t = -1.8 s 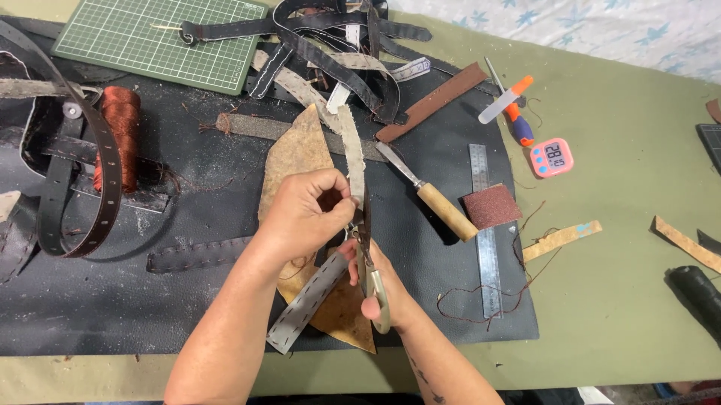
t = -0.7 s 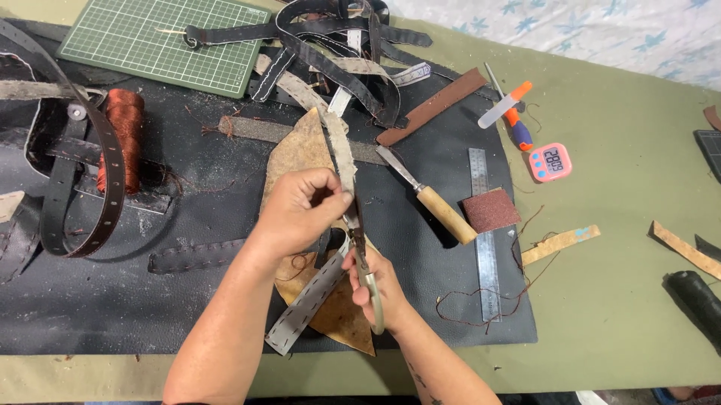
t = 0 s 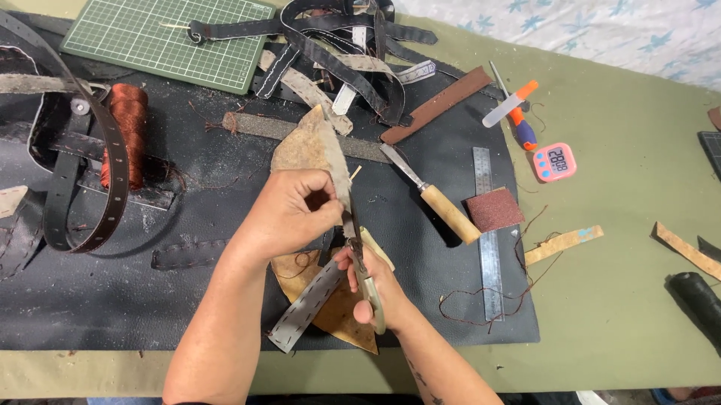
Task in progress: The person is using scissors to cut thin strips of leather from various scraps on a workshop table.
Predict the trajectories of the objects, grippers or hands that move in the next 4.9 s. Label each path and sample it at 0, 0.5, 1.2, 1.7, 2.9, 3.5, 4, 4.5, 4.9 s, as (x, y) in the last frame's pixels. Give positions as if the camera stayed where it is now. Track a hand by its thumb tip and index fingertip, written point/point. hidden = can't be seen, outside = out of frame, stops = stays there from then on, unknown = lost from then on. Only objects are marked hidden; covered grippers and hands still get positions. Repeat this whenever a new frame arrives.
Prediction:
thin light gray leather strip: (338, 178) (347, 184) (348, 184) (347, 187) (355, 195) (358, 193) (346, 199) (349, 205) (353, 209)
left hand: (339, 204)/(339, 212) (346, 207)/(344, 216) (348, 206)/(344, 215) (340, 197)/(338, 207) (355, 204)/(349, 216) (355, 203)/(350, 213) (339, 194)/(335, 202) (343, 199)/(335, 211) (341, 205)/(332, 217)
right hand: (367, 318)/(340, 259) (378, 314)/(345, 265) (365, 295)/(346, 269) (356, 303)/(345, 267) (375, 309)/(347, 272) (362, 283)/(350, 273) (350, 305)/(338, 257) (362, 307)/(337, 254) (358, 291)/(348, 276)

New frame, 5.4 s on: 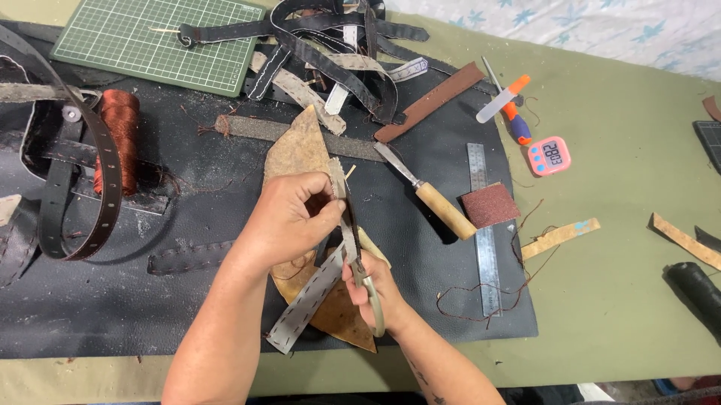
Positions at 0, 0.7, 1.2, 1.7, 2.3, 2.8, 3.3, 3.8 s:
thin light gray leather strip: (344, 211) (340, 208) (348, 225) (348, 226) (347, 222) (343, 230) (351, 234) (350, 236)
left hand: (337, 206)/(325, 217) (336, 184)/(333, 198) (342, 203)/(342, 215) (343, 202)/(341, 217) (339, 196)/(338, 213) (340, 197)/(345, 210) (346, 200)/(344, 211) (346, 202)/(346, 215)
right hand: (362, 295)/(347, 282) (347, 294)/(338, 261) (370, 319)/(333, 256) (370, 321)/(340, 267) (359, 298)/(338, 261) (358, 317)/(332, 256) (374, 313)/(337, 266) (359, 287)/(347, 283)

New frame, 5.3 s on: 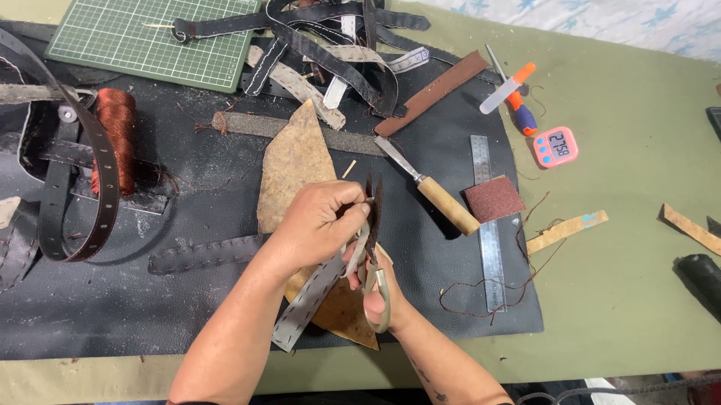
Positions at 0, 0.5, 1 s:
large metal scissors: (372, 250) (383, 230) (399, 187)
thin light gray leather strip: (360, 239) (372, 266) (383, 295)
left hand: (361, 205)/(355, 221) (350, 195)/(351, 203) (303, 182)/(310, 183)
right hand: (381, 303)/(345, 258) (365, 248)/(362, 239) (397, 214)/(410, 200)

